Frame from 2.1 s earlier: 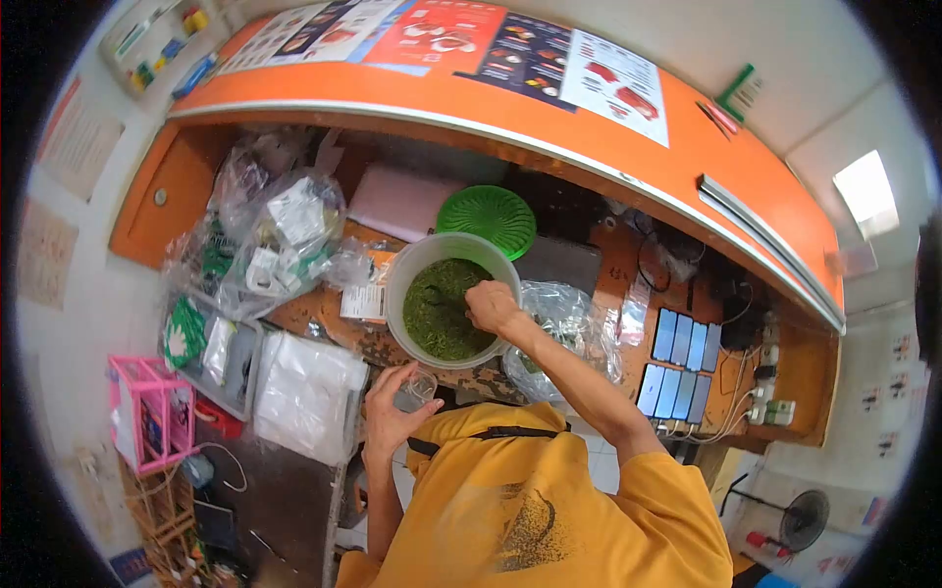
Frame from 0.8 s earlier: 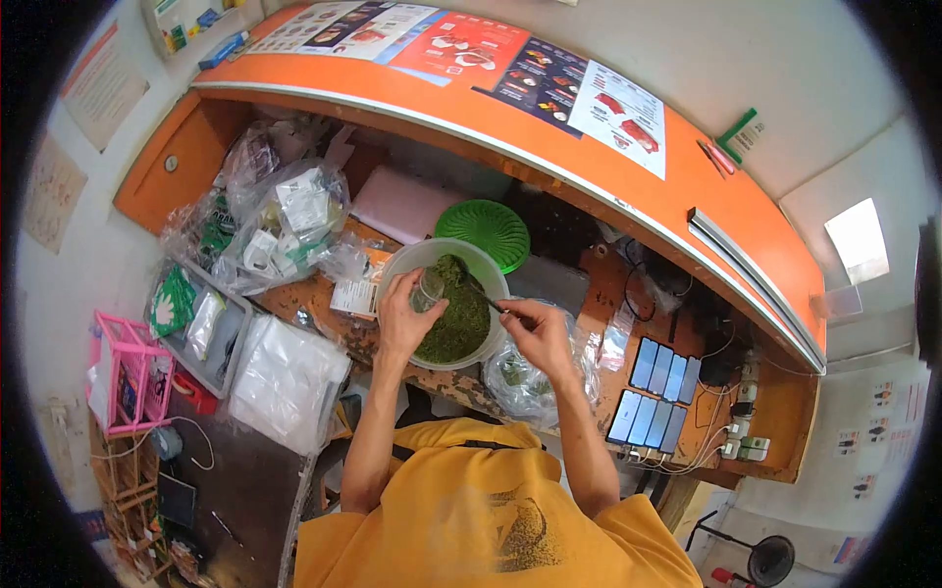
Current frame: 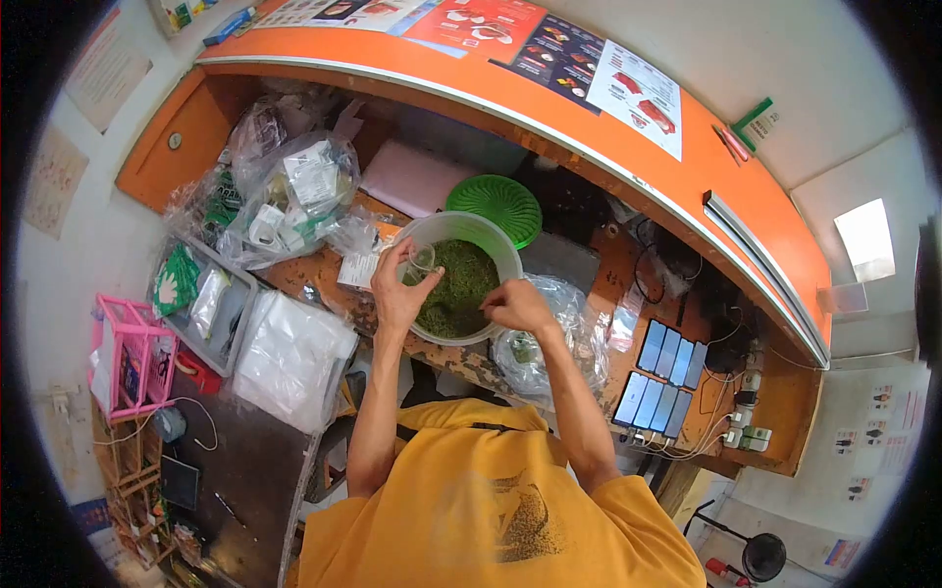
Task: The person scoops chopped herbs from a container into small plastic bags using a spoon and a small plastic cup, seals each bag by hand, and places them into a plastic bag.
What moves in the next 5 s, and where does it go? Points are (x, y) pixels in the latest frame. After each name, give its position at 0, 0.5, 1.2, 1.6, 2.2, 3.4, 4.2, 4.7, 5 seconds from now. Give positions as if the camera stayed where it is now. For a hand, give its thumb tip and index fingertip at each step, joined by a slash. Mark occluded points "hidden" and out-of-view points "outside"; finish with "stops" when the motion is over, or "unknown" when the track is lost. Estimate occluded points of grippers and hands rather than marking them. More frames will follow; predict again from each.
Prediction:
black spoon: (480, 310) (483, 281) hidden hidden (463, 288) stops
small clear plastic bag: (418, 266) (448, 265) (463, 260) (518, 286) (577, 345) hidden hidden hidden hidden
small clear plastic bag: hidden hidden hidden hidden hidden (621, 327) (603, 344) (575, 344) (579, 356)
left hand: (438, 271)/(411, 238) (463, 275)/(443, 240) (449, 281)/(432, 229) (509, 273)/(510, 271) (573, 324)/(571, 323) (555, 348)/(554, 338) (587, 345)/(582, 347) (577, 347)/(568, 347) (580, 360)/(572, 362)
right hand: (494, 312)/(487, 303) (522, 294)/(517, 280) (480, 270)/(479, 260) (533, 294)/(537, 275) (592, 358)/(598, 347) (606, 335)/(609, 330) (620, 345)/(623, 344) (594, 358)/(603, 344) (592, 360)/(596, 347)

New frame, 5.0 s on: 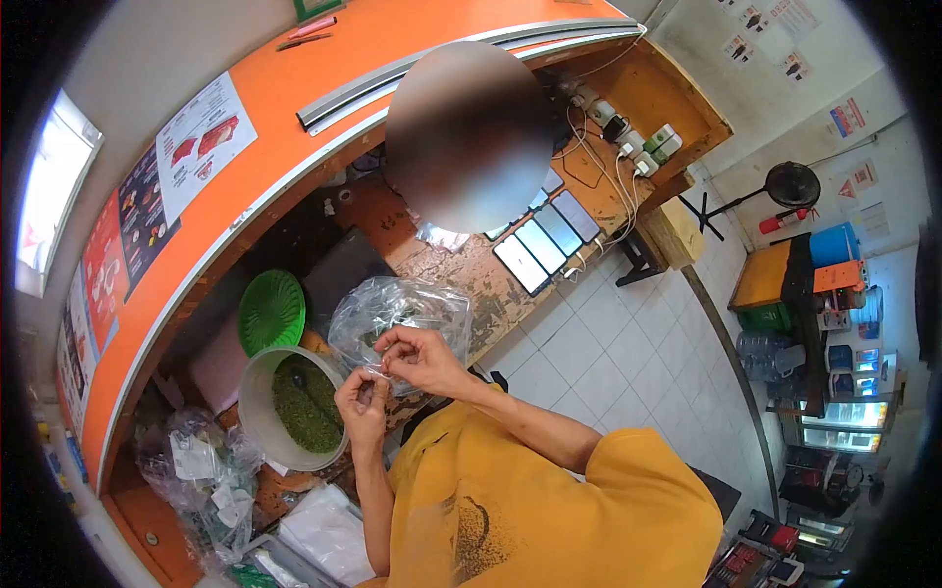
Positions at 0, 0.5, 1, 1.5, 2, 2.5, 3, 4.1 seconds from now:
black spoon: (311, 397) (311, 397) (311, 397) (311, 397) (297, 385) (304, 416) (293, 403) hidden
small clear plastic bag: (377, 376) (360, 392) (321, 426) (325, 477) (309, 514) (299, 516) (268, 475) (261, 425)
left hand: (384, 374)/(381, 384) (359, 393)/(356, 407) (315, 437)/(295, 420) (341, 477)/(304, 463) (320, 507)/(291, 506) (309, 509)/(280, 509) (277, 468)/(249, 467) (281, 428)/(231, 431)
right hand: (388, 365)/(379, 352) (374, 377)/(376, 370) (338, 418)/(329, 414) (326, 464)/(315, 463) (309, 403)/(310, 393) (307, 410)/(306, 406) (293, 402)/(291, 397) (268, 417)/(261, 414)

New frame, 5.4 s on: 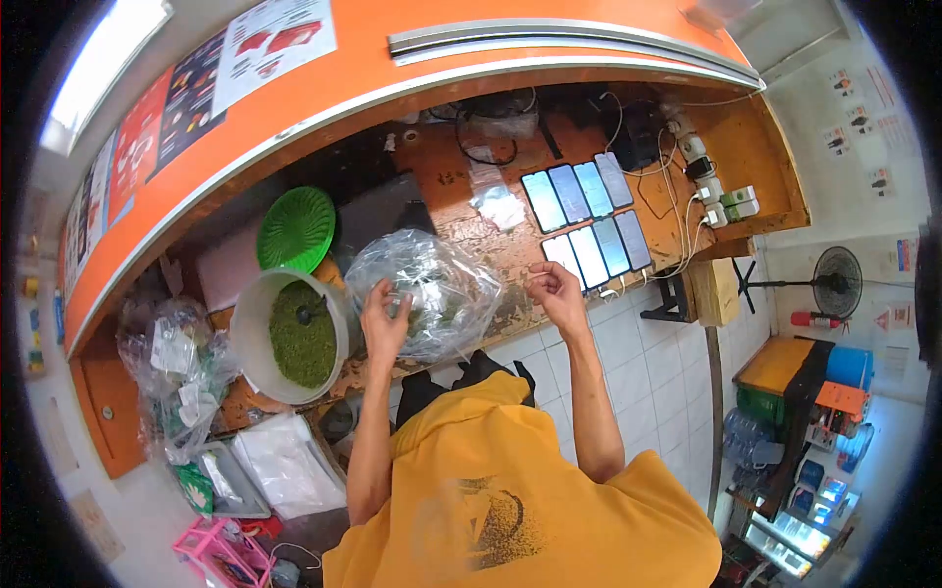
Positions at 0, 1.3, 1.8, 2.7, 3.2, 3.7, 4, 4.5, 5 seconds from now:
small clear plastic bag: hidden (492, 267) (467, 275) (402, 322) (388, 332) (387, 334) (339, 342) (329, 350) (338, 421)
left hand: (401, 294)/(391, 286) (478, 280)/(480, 276) (456, 272)/(460, 272) (403, 313)/(403, 315) (388, 333)/(391, 339) (383, 345)/(374, 352) (335, 340)/(327, 329) (306, 348)/(304, 335) (354, 435)/(320, 403)
right hand: (525, 285)/(527, 271) (505, 241)/(502, 245) (480, 268)/(479, 268) (407, 321)/(403, 297) (395, 329)/(389, 310) (393, 322)/(394, 314) (376, 332)/(377, 331) (338, 330)/(348, 327) (356, 413)/(342, 404)

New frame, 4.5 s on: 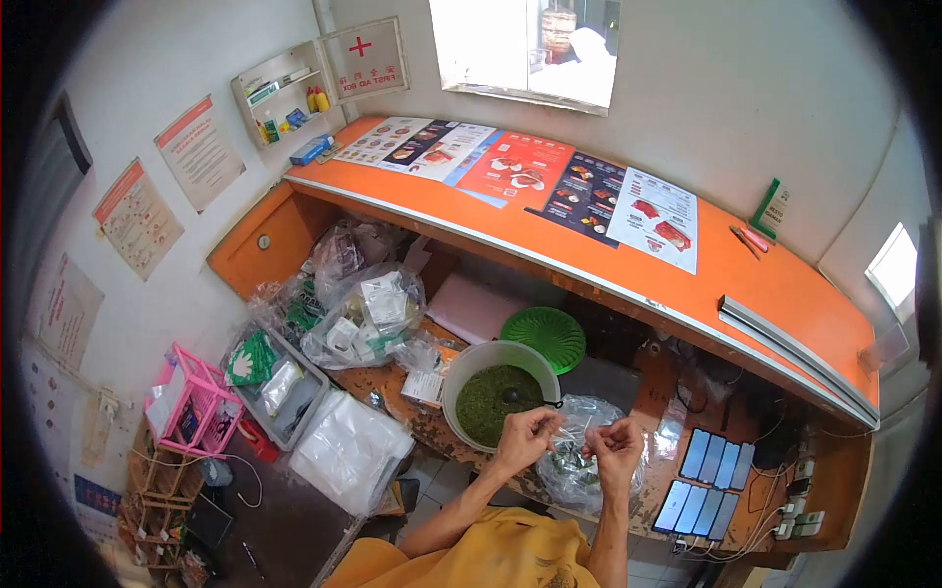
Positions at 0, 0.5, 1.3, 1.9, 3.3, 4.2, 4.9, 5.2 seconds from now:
black spoon: (533, 401) (533, 401) (513, 399) (514, 427) (535, 391) (489, 363) stops
small clear plastic bag: (573, 437) (511, 477) (419, 454) (433, 434) (496, 387) (506, 393) (569, 427) (588, 443)
left hand: (560, 423)/(562, 415) (516, 494)/(518, 458) (437, 460)/(422, 434) (449, 441)/(433, 413) (509, 395)/(495, 369) (503, 387)/(505, 381) (567, 416)/(569, 416) (592, 425)/(593, 424)
right hand: (592, 431)/(599, 435) (527, 483)/(523, 470) (527, 413)/(526, 411) (529, 428)/(521, 424) (548, 413)/(546, 399) (521, 390)/(522, 382) (581, 424)/(587, 412) (635, 484)/(641, 475)

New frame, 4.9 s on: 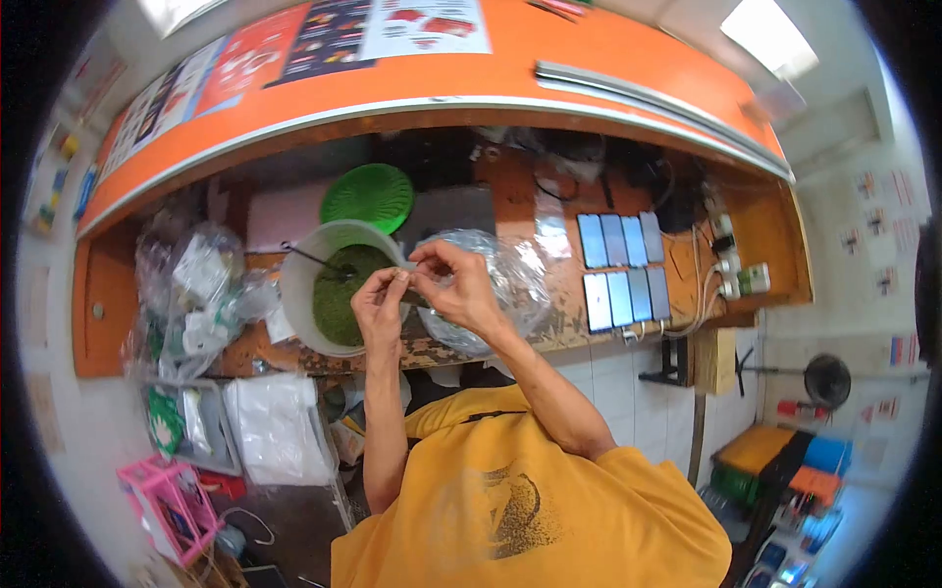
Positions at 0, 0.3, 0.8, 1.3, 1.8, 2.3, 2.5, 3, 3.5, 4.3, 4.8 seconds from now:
small clear plastic bag: (411, 285) (453, 287) hidden hidden hidden hidden hidden hidden hidden hidden hidden
small clear plastic bag: hidden hidden (553, 253) (546, 254) (513, 279) (497, 275) (488, 276) (463, 280) (441, 288) (449, 295) (431, 285)
left hand: (403, 274)/(407, 272) (445, 266)/(447, 264) (462, 304)/(441, 285) (464, 295)/(460, 285) (502, 274)/(503, 272) (491, 268)/(493, 269) (483, 269)/(483, 269) (466, 280)/(460, 282) (452, 287)/(445, 289) (449, 301)/(436, 302) (417, 295)/(404, 266)
right hand: (420, 275)/(420, 258) (535, 307)/(536, 293) (539, 270)/(543, 266) (539, 268)/(542, 265) (528, 277)/(526, 278) (504, 277)/(503, 277) (492, 276)/(501, 268) (465, 295)/(467, 264) (453, 297)/(441, 266) (461, 293)/(464, 256) (442, 288)/(443, 264)

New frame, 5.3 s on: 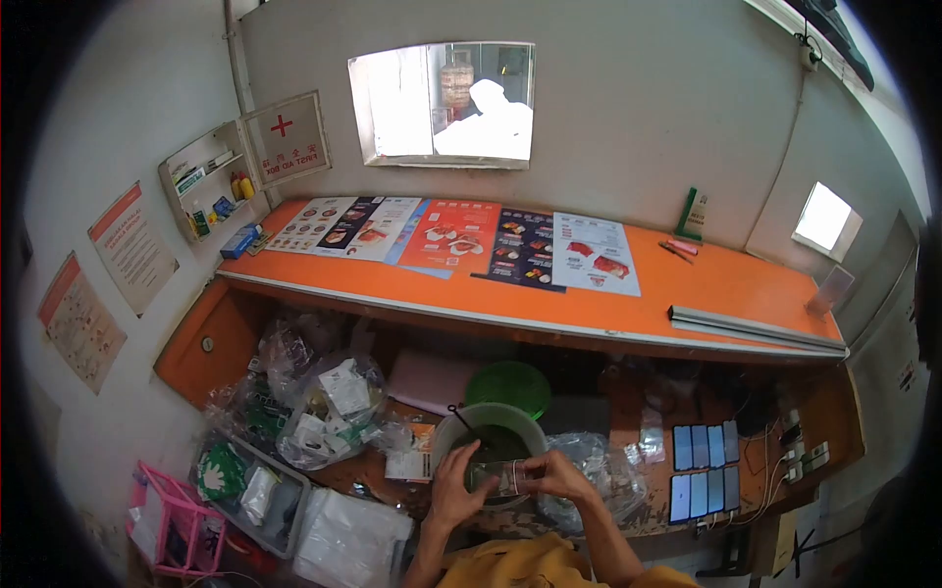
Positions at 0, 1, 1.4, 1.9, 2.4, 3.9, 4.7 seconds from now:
black spoon: (468, 426) (468, 426) (476, 421) (473, 465) (489, 477) hidden hidden
small clear plastic bag: (497, 478) (469, 499) (430, 502) (403, 508) (420, 481) (479, 442) (570, 445)
left hand: (500, 476)/(484, 448) (479, 509)/(469, 479) (445, 508)/(427, 482) (419, 513)/(398, 489) (435, 488)/(418, 461) (476, 449)/(460, 418) (567, 452)/(559, 438)
right hand: (517, 483)/(513, 473) (482, 495)/(476, 487) (480, 443)/(483, 444) (492, 470)/(486, 465) (500, 481)/(494, 475) (496, 450)/(494, 442) (578, 455)/(582, 437)

